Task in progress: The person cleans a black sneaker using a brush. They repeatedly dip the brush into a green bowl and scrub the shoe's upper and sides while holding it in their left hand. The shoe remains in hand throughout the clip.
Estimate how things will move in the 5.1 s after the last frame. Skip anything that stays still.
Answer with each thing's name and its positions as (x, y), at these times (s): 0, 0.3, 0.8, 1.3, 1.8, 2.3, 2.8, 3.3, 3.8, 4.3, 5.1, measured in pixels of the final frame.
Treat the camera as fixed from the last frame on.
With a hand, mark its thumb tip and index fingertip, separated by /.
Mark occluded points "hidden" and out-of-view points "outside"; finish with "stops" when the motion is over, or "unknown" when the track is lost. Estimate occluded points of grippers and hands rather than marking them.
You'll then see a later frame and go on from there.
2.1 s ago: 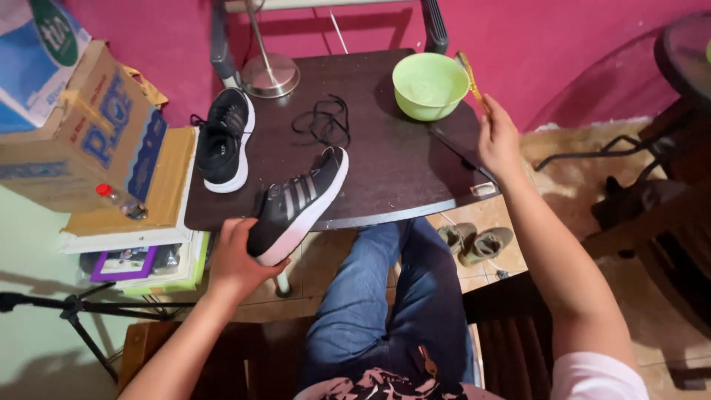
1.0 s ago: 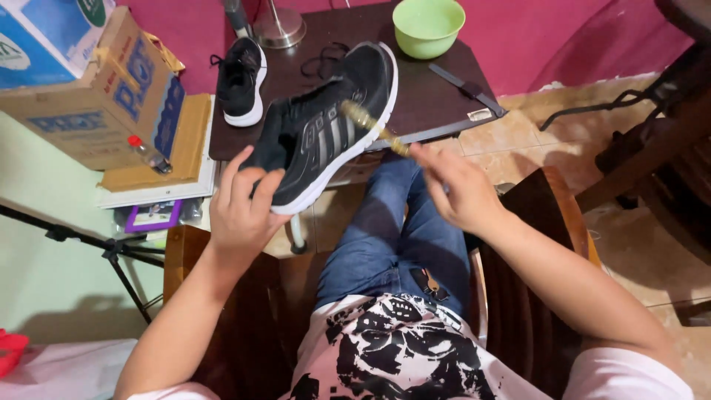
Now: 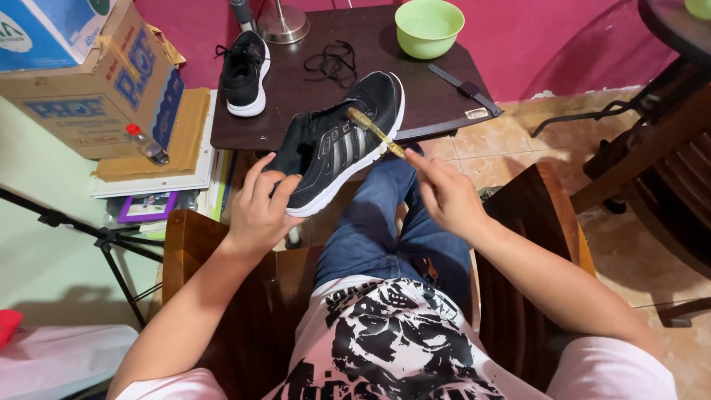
black sneaker with white sole: (341, 143) (343, 147) (343, 145) (336, 144) (334, 143) (330, 140) (327, 137) (330, 134) (338, 141) (331, 138) (332, 139)
yellow toothbrush: (380, 134) (373, 148) (377, 140) (390, 136) (388, 141) (391, 138) (389, 141) (384, 140) (401, 124) (396, 135) (365, 167)
left hand: (310, 197)/(297, 178) (310, 200)/(300, 180) (314, 201)/(299, 176) (311, 200)/(295, 175) (309, 201)/(292, 173) (309, 208)/(284, 172) (309, 203)/(284, 171) (304, 190)/(291, 175) (310, 195)/(296, 178) (313, 210)/(282, 169) (312, 210)/(286, 169)
right hand: (422, 181)/(405, 155) (416, 190)/(398, 167) (417, 188)/(404, 163) (432, 174)/(416, 155) (432, 173)/(417, 158) (434, 174)/(420, 157) (432, 177)/(419, 157) (428, 181)/(411, 161) (438, 166)/(425, 145) (437, 171)/(424, 153) (415, 195)/(397, 180)

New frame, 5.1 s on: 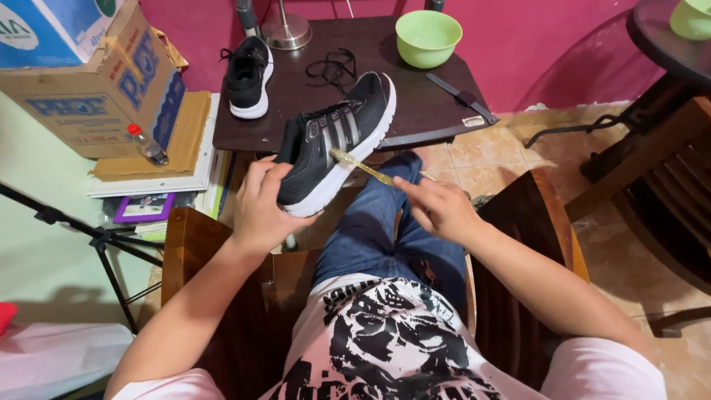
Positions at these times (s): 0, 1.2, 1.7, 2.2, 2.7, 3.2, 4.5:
black sneaker with white sole: (336, 141) (345, 151) (352, 151) (351, 150) (347, 149) (334, 145) (345, 152)
yellow toothbrush: (367, 169) (385, 143) (385, 141) (375, 152) (382, 155) stops
left hand: (314, 210)/(290, 169) (314, 208)/(302, 176) (319, 204)/(310, 182) (318, 199)/(307, 178) (314, 199)/(303, 176) (311, 209)/(289, 169) (317, 217)/(296, 174)
right hand: (415, 198)/(398, 182) (425, 183)/(410, 163) (424, 181)/(410, 162) (414, 194)/(402, 174) (421, 189)/(408, 173) (423, 184)/(412, 172) (424, 177)/(411, 166)

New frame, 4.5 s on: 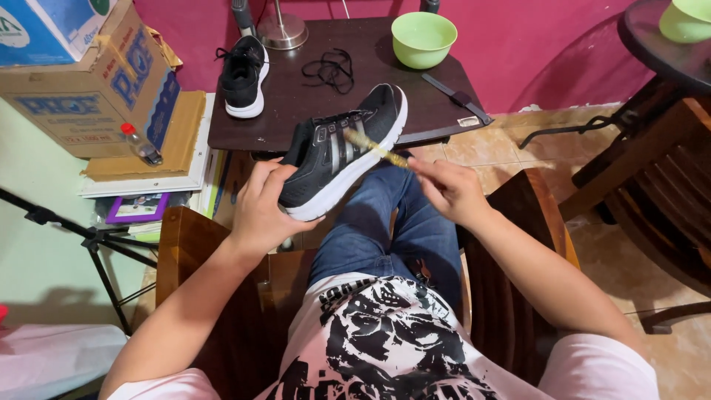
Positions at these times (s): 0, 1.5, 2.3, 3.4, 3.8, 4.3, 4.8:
black sneaker with white sole: (341, 151) (356, 164) (351, 159) stops
yellow toothbrush: (380, 150) (380, 174) (374, 160) (369, 162) (361, 173) (359, 176) (370, 160)
left hand: (314, 216)/(293, 173) (322, 218)/(309, 183) stops
right hand: (420, 177)/(408, 165) (419, 182)/(409, 175) (410, 190)/(397, 176) (404, 197)/(394, 179) (398, 201)/(387, 184) (398, 202)/(388, 189) (404, 193)/(393, 176)

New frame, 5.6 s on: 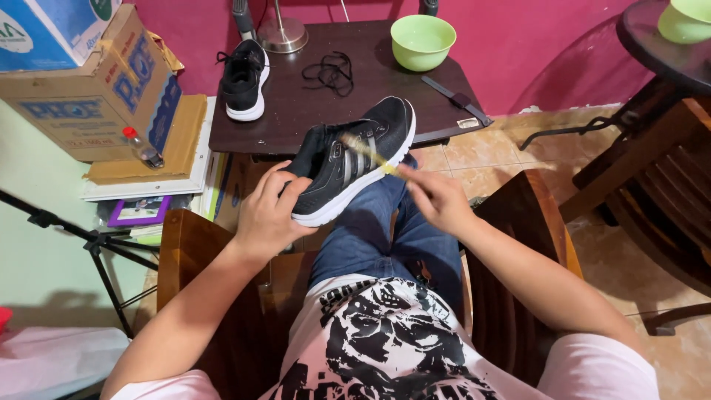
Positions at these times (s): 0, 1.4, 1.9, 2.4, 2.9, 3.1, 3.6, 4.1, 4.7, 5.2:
black sneaker with white sole: (353, 159) (325, 143) (327, 144) (333, 153) (326, 144) (325, 141) (335, 146) (335, 145) (337, 143) (343, 148)
yellow toothbrush: (374, 157) (383, 144) (365, 178) (387, 140) (357, 180) (373, 158) (371, 153) (374, 165) (385, 147) (373, 167)
left hand: (317, 214)/(307, 183) (316, 209)/(278, 161) (317, 209)/(279, 161) (316, 205)/(284, 163) (319, 211)/(280, 164) (317, 207)/(279, 163) (318, 211)/(291, 174) (316, 210)/(291, 173) (314, 207)/(294, 174) (318, 204)/(302, 180)
right hand: (411, 187)/(401, 172) (418, 179)/(409, 159) (403, 201)/(391, 185) (418, 177)/(410, 157) (396, 205)/(385, 190) (408, 193)/(398, 176) (408, 188)/(396, 169) (410, 189)/(396, 173) (420, 181)/(409, 163) (412, 192)/(399, 178)

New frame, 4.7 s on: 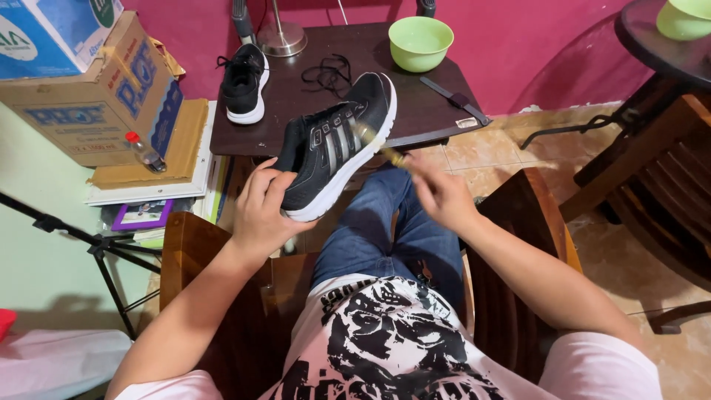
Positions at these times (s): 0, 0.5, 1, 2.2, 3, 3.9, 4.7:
black sneaker with white sole: (336, 144) (342, 150) (345, 154) (352, 162) (351, 160) (350, 157) (346, 153)
yellow toothbrush: (383, 148) (372, 168) (368, 168) (356, 179) (362, 170) (373, 152) (379, 151)
left hand: (314, 208)/(293, 176) (318, 206)/(301, 182) stops
right hand: (419, 181)/(408, 164) (411, 192)/(398, 178) (409, 196)/(395, 181) (399, 201)/(385, 187) (399, 199)/(386, 182) (406, 188)/(395, 172) (408, 186)/(398, 168)

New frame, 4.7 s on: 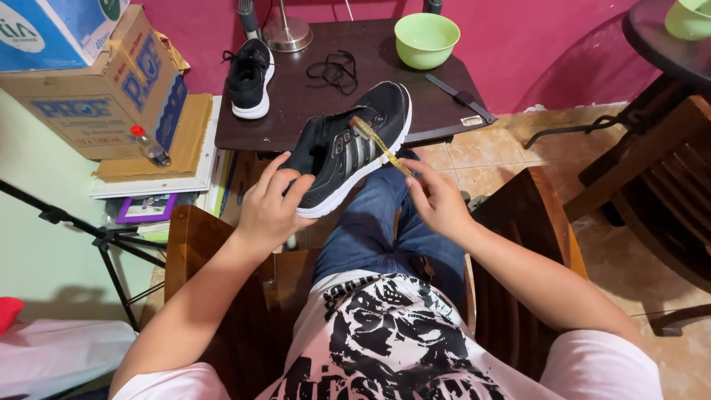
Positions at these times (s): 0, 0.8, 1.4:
black sneaker with white sole: (351, 149) (338, 161) (356, 147)
yellow toothbrush: (383, 148) (400, 143) (390, 146)
left hand: (321, 201)/(310, 178) (320, 213)/(305, 170) (360, 190)/(346, 151)
right hand: (412, 183)/(402, 165) (416, 171)/(412, 175) (361, 186)/(376, 187)

